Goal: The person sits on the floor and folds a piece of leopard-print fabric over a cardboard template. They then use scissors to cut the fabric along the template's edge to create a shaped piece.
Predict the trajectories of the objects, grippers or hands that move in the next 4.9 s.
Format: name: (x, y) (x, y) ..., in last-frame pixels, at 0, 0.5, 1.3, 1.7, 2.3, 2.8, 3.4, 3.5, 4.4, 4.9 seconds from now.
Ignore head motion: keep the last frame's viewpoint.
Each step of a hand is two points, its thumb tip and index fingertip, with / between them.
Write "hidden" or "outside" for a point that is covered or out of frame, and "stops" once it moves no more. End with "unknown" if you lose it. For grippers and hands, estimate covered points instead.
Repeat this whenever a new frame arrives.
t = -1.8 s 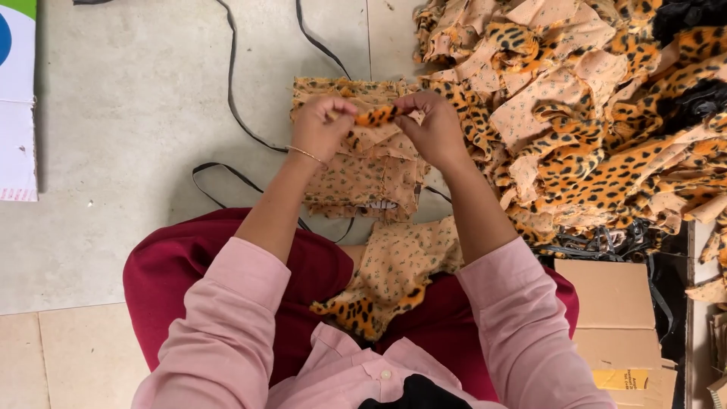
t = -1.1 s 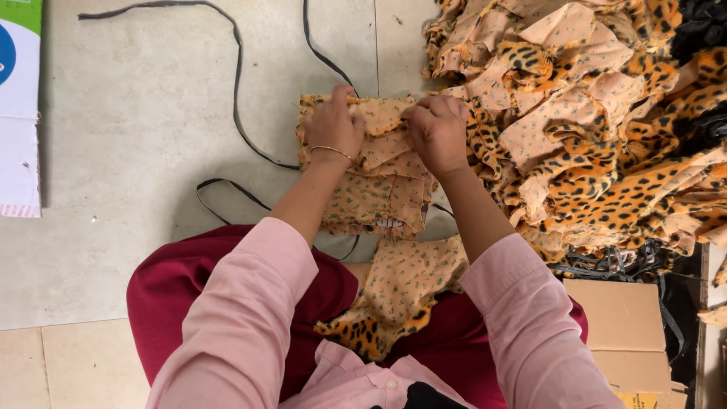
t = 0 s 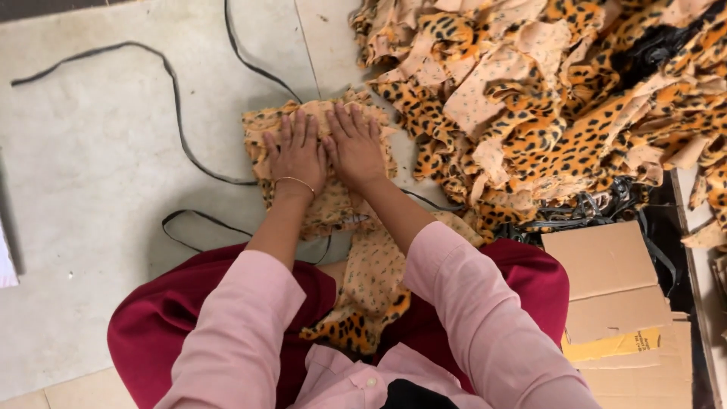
tapered leopard-print scrap: hidden hidden (533, 72) (623, 102) (566, 101) (368, 177) (302, 190) stops
long peach-backed fabric strip: (477, 97) (487, 88) (471, 139) (482, 140) (486, 134) (490, 129) stops
left hand: (325, 146)/(314, 119) (456, 133)/(453, 106) (447, 150)/(472, 134) (487, 146)/(493, 139) (475, 156)/(487, 145) (342, 143)/(328, 140) (282, 188)/(265, 179) (271, 193)/(247, 169) (266, 193)/(251, 170) (293, 189)/(285, 182)
right hand: (322, 139)/(327, 111) (492, 109)/(506, 86) (491, 107)/(508, 80) (583, 78)/(597, 90) (539, 99)/(540, 60) (371, 195)/(363, 160) (348, 182)/(341, 175) (349, 182)/(341, 181) (365, 185)/(350, 176) (344, 188)/(333, 175)

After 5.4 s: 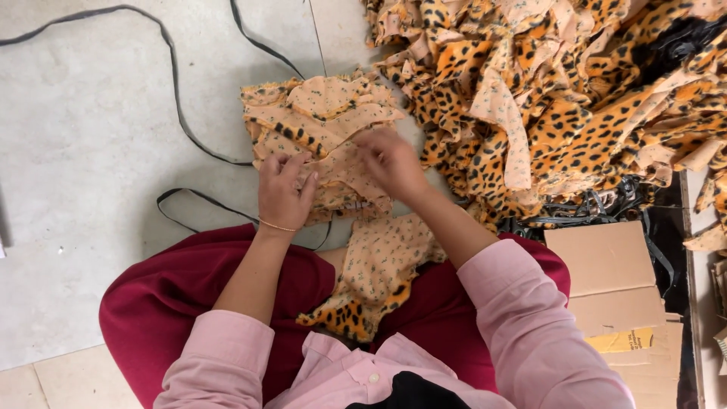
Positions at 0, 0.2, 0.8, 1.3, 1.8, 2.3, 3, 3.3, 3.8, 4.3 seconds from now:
tapered leopard-print scrap: (338, 167) (370, 160) (370, 160) hidden hidden hidden hidden hidden hidden hidden
rectangular leopard-print scrap: hidden (487, 60) (410, 88) (329, 153) (334, 139) (328, 143) (318, 158) stops
peach-backed leopard-print offcut: hidden hidden hidden hidden hidden hidden outside outside (535, 11) (535, 11)
L-shaped leopard-print strip: hidden hidden hidden hidden hidden hidden hidden hidden (549, 82) (434, 99)
left hand: (312, 173)/(309, 156) (329, 159)/(327, 142) (373, 136)/(372, 91) (291, 156)/(282, 144) (294, 149)/(293, 132) (328, 177)/(325, 143) (466, 21)/(482, 6) outside (495, 47)/(522, 29) (418, 109)/(435, 62)
right hand: (363, 145)/(357, 148) (470, 59)/(481, 41) (412, 128)/(401, 122) (355, 160)/(342, 152) (337, 172)/(330, 152) (328, 196)/(330, 148) (486, 61)/(513, 29) (543, 39)/(545, 13) (588, 63)/(586, 46) (439, 111)/(450, 106)

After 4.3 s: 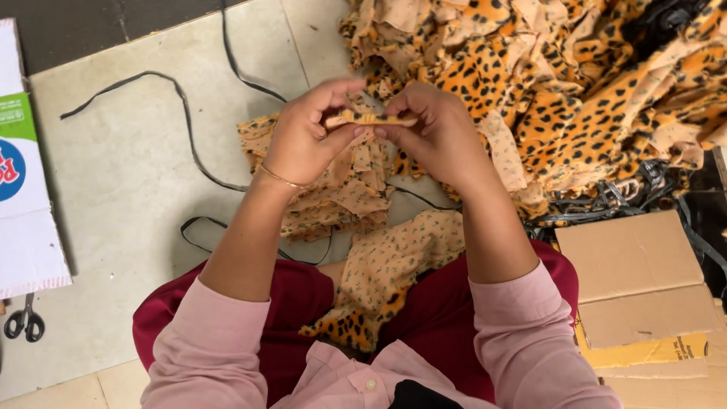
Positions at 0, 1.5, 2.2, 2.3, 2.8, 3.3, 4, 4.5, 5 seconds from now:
L-shaped leopard-print strip: (370, 118) (284, 120) (295, 119) (296, 119) (285, 116) (287, 121) (295, 123) (307, 121) (307, 121)
squarish leopard-print scrap: hidden hidden hidden hidden hidden hidden hidden (465, 85) (492, 71)
left hand: (363, 128)/(364, 85) (258, 171)/(265, 167) (248, 185)/(244, 163) (262, 195)/(252, 169) (254, 181)/(261, 187) (282, 215)/(285, 225) (286, 184)/(287, 161) (315, 164)/(311, 144) (446, 108)/(468, 84)
right hand: (375, 128)/(384, 122) (314, 129)/(306, 121) (298, 161)/(298, 131) (299, 162)/(299, 132) (293, 154)/(293, 126) (276, 168)/(270, 143) (293, 167)/(295, 135) (358, 148)/(366, 124) (455, 120)/(463, 90)

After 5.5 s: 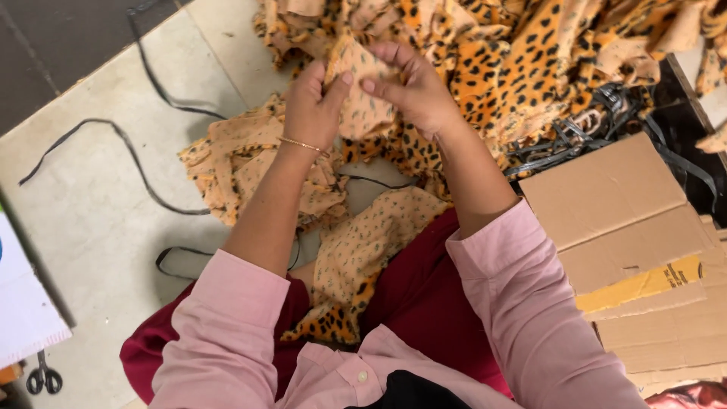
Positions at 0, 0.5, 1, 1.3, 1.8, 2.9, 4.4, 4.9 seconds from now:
squarish leopard-print scrap: (361, 91) (268, 200) (212, 187) (194, 170) (196, 170) (206, 169) stops
pointed peach-backed fabric scrap: hidden hidden hidden hidden hidden hidden (366, 86) (414, 35)
small narrow leopard-print scrap: hidden hidden hidden hidden hidden hidden (479, 60) (446, 65)
left hand: (351, 74)/(349, 82) (246, 202)/(238, 198) (206, 205)/(209, 192) (196, 190)/(188, 171) (186, 181)/(173, 163) (261, 156)/(256, 131) (347, 49)/(355, 49) (444, 50)/(439, 54)
right hand: (365, 84)/(368, 51) (293, 194)/(284, 166) (244, 191)/(237, 182) (209, 161)/(206, 156) (213, 164)/(197, 153) (309, 131)/(304, 115) (471, 63)/(492, 41) (463, 18)/(462, 51)

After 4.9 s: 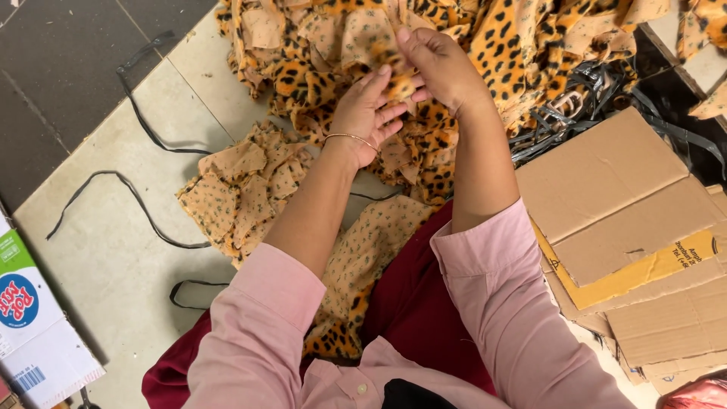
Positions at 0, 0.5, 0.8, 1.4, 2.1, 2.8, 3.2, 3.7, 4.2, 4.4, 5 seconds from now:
small narrow leopard-print scrap: (398, 80) (345, 113) (279, 138) (285, 176) (243, 190) (259, 197) (233, 197) (250, 193) (242, 205) stops
large leopard-print fabric panel: hidden hidden hidden hidden hidden hidden hidden (289, 88) (300, 88) (306, 72) (310, 85)
left hand: (389, 67)/(393, 67) (339, 99)/(356, 98) (301, 120)/(285, 117) (278, 164)/(276, 151) (276, 195)/(248, 164) (289, 204)/(274, 201) (260, 201)/(246, 191) (275, 208)/(258, 174) (313, 141)/(313, 115) (290, 80)/(288, 47) (372, 120)/(331, 72)
right hand: (402, 34)/(411, 63) (352, 130)/(332, 86) (307, 136)/(292, 130) (316, 147)/(317, 141) (267, 159)/(266, 135) (272, 181)/(256, 165) (267, 182)/(261, 180) (270, 186)/(258, 172) (339, 123)/(328, 115) (328, 110)/(323, 101) (301, 70)/(304, 63)

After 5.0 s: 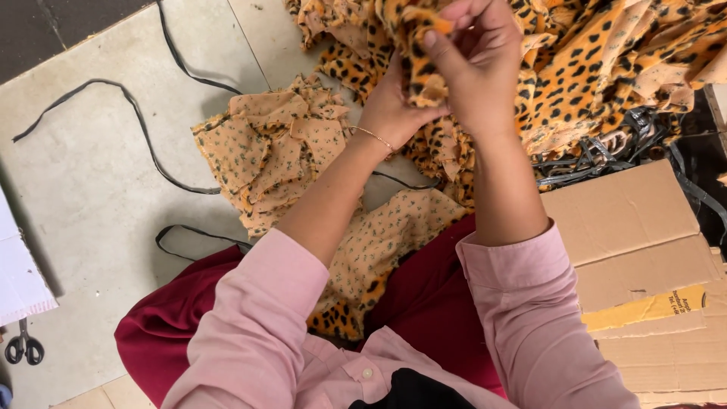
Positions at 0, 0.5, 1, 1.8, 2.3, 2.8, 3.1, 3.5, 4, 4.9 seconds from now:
large leopard-print fabric panel: (423, 48) (405, 83) (386, 51) (399, 51) stops
curved hemmed leopard-print scrap: hidden hidden hidden (507, 74) (435, 95) (314, 120) (287, 144) (299, 182) (244, 149) (264, 146)
left hand: (461, 105)/(427, 41) (388, 15)/(399, 24) (308, 17)/(317, 13) (404, 105)/(366, 74) (375, 71)/(433, 88) (314, 126)/(308, 107) (256, 158)/(207, 125) (278, 203)/(270, 181) (221, 176)/(210, 137) (268, 169)/(263, 142)
right hand: (426, 29)/(442, 21) (504, 14)/(478, 3) (443, 51)/(438, 48) (491, 78)/(510, 57) (460, 111)/(463, 91) (300, 156)/(313, 89) (332, 127)/(324, 95) (316, 150)/(311, 128) (275, 105)/(278, 109) (271, 164)/(262, 140)

